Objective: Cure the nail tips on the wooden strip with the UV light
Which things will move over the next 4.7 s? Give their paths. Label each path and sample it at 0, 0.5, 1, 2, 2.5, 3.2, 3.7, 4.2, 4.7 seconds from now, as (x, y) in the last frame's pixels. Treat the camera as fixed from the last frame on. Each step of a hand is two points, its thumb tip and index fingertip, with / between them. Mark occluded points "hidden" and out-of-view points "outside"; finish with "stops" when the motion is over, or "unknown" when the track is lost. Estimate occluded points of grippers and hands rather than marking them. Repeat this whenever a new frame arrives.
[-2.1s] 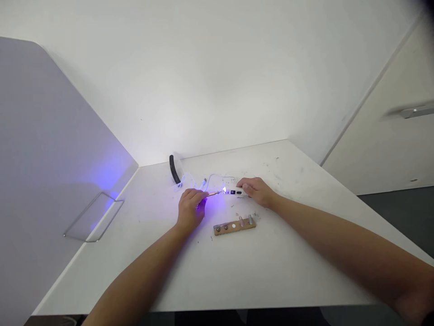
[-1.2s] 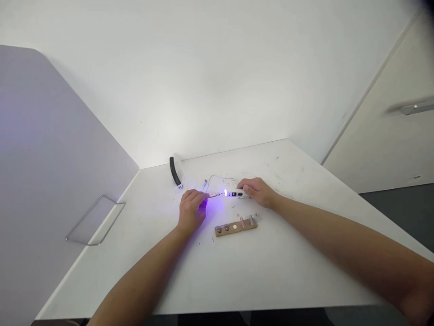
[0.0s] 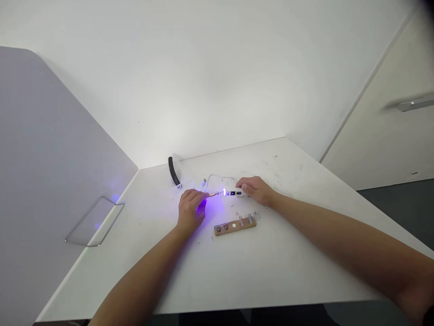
thin rose-gold nail tool: (212, 195) (211, 195) (211, 195) (211, 195) (209, 195) (212, 184) (214, 184) (216, 182) (210, 189)
left hand: (204, 199)/(209, 196) (205, 199)/(210, 195) (205, 199)/(209, 194) (205, 200)/(210, 195) (205, 199)/(208, 196) (220, 190)/(212, 193) (223, 192)/(212, 192) (222, 191)/(213, 191) (208, 189)/(208, 196)

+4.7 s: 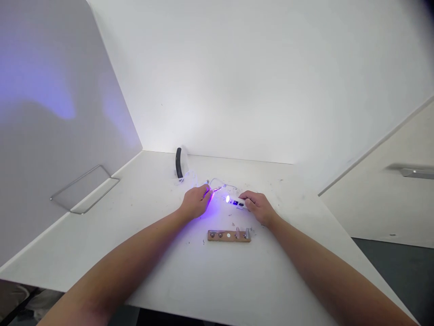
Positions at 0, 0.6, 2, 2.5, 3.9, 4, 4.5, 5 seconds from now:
left hand: (213, 191)/(209, 197) (221, 198)/(212, 199) (226, 199)/(216, 197) (226, 199)/(215, 197) (209, 198)/(214, 196) stops

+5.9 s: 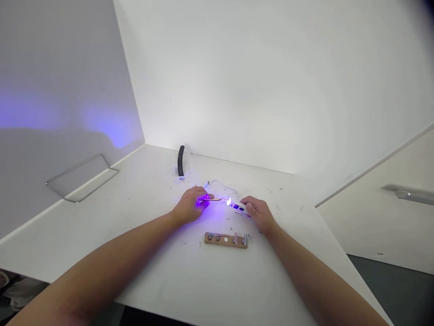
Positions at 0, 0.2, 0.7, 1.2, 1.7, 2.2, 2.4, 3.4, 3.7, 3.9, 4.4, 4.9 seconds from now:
left hand: (209, 202)/(215, 197) (209, 200)/(215, 197) (208, 198)/(213, 197) (208, 199)/(213, 200) (208, 198)/(213, 198) (208, 199)/(212, 201) (208, 199)/(211, 203) stops

